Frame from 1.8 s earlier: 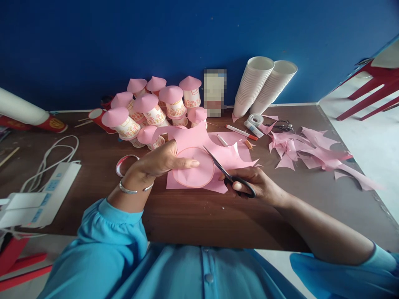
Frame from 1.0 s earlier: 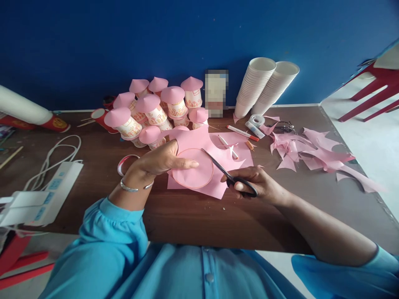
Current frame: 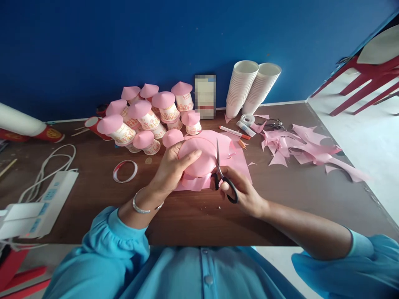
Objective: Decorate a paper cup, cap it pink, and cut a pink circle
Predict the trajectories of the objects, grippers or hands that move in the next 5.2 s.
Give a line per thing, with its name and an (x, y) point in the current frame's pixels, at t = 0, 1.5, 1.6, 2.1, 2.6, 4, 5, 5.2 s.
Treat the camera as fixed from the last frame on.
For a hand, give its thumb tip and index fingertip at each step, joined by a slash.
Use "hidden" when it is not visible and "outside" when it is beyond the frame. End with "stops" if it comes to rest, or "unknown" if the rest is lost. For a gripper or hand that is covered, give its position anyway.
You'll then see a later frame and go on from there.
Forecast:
pink paper circle: (197, 157) (200, 160) (200, 160) (198, 159) (196, 158) (191, 157) (188, 155) (187, 155)
pink paper sheet with cutouts: (227, 151) (228, 151) (228, 151) (226, 150) (225, 149) (220, 146) stops
right hand: (221, 184)/(211, 178) (223, 178)/(217, 179) (223, 179)/(217, 180) (223, 178)/(217, 180) (223, 179)/(213, 177) (221, 180)/(217, 184) (221, 180)/(214, 182) (221, 180)/(214, 181)

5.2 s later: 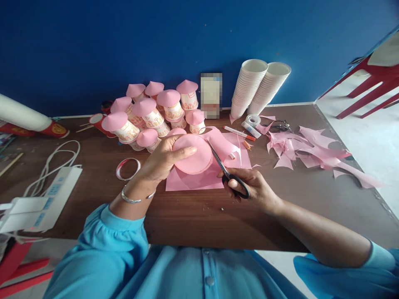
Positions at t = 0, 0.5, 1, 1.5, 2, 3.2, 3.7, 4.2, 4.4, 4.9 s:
black-handled scissors: (226, 172) (225, 172) (225, 173) (225, 172) (225, 173) (224, 174) (226, 175) (239, 176) (255, 175) (306, 177)
pink paper circle: (192, 154) (194, 155) (197, 160) (197, 162) (197, 163) (193, 164) (190, 165) (187, 171) (173, 171) (163, 166)
pink paper sheet with cutouts: (224, 145) (226, 147) (231, 151) (231, 152) (234, 154) (233, 158) (231, 160) (220, 166) (225, 171) (242, 164)
left hand: (201, 147)/(204, 141) (200, 150)/(204, 147) (205, 156)/(215, 146) (205, 160)/(213, 151) (205, 160)/(214, 153) (202, 162)/(207, 154) (198, 162)/(206, 155) (193, 168)/(198, 160) (180, 167)/(181, 166) (171, 160)/(167, 153)
right hand: (227, 181)/(218, 182) (225, 182)/(221, 185) (226, 182)/(218, 183) (225, 181)/(220, 186) (227, 183)/(217, 183) (223, 186)/(224, 190) (227, 185)/(217, 184) (238, 186)/(232, 184) (238, 187)/(241, 166) (276, 174)/(266, 161)

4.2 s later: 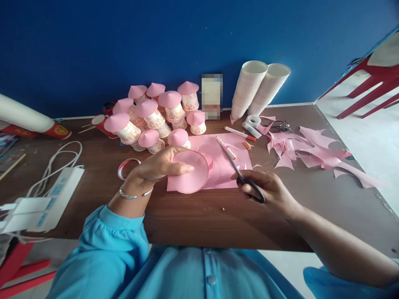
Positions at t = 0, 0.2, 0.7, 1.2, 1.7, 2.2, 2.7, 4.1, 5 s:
black-handled scissors: (240, 176) (256, 175) (307, 176) (276, 160) (260, 152) (227, 162) (220, 167) (213, 175) (213, 177)
pink paper circle: (189, 171) (175, 171) (165, 166) (186, 161) (190, 155) (201, 168) (196, 169) (191, 172) (191, 173)
pink paper sheet with cutouts: (221, 166) (226, 171) (242, 164) (285, 172) stops
left hand: (195, 168)/(199, 160) (182, 167)/(182, 166) (173, 160)/(169, 153) (192, 159)/(189, 156) (194, 151)/(190, 157) (207, 164)/(203, 162) (200, 163)/(197, 168) (197, 166)/(195, 170) (198, 168)/(187, 178)
right hand: (239, 186)/(233, 184) (239, 187)/(242, 166) (277, 173)/(266, 161) unknown

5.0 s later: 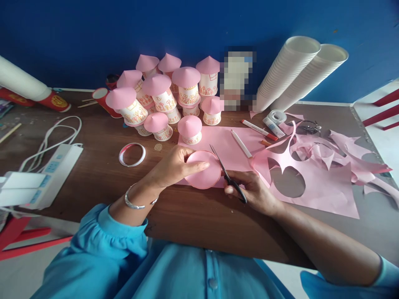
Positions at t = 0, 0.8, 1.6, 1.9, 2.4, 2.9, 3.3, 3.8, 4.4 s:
pink paper circle: (203, 169) (203, 169) (202, 169) (202, 169) (201, 169) (199, 169) (198, 169) (197, 168) (195, 167)
left hand: (213, 165)/(197, 174) (214, 164)/(199, 174) (213, 164)/(204, 172) (213, 164)/(195, 173) (213, 164)/(194, 173) (210, 164)/(190, 173) (209, 163)/(189, 171) (205, 160)/(181, 167) (203, 157)/(180, 164)
right hand: (221, 189)/(237, 192) (221, 188)/(235, 192) (220, 189)/(234, 193) (221, 188)/(232, 193) (220, 187)/(236, 194) (221, 190)/(234, 196) (221, 191)/(225, 194) (223, 190)/(232, 198) (224, 189)/(218, 192)

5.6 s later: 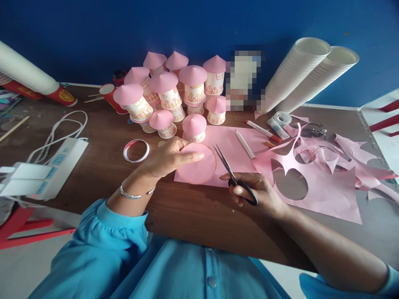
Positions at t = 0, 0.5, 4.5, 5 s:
black-handled scissors: (233, 177) (246, 167) (235, 168) (235, 169)
right hand: (231, 188)/(218, 181) (230, 183)/(232, 162) (230, 178)/(240, 186) (231, 179)/(237, 186)

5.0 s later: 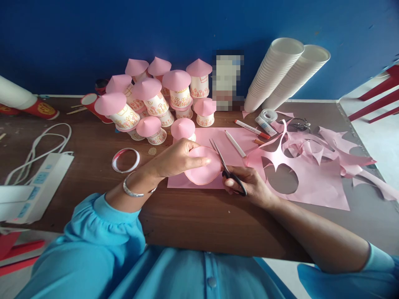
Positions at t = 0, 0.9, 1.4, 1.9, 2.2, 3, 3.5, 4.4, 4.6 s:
black-handled scissors: (226, 170) (227, 172) (241, 159) (242, 155) (235, 161) (230, 166) stops
pink paper circle: (203, 165) (209, 161) (213, 159) (209, 154) (205, 144) (211, 147) (211, 150) (208, 146) (208, 147)
right hand: (222, 181)/(230, 188) (224, 179)/(213, 171) (228, 171)/(230, 162) (232, 163)/(230, 154) (234, 169)/(221, 164) (225, 179)/(220, 176) (222, 179)/(220, 175) (227, 177)/(220, 172) (222, 179)/(218, 173)

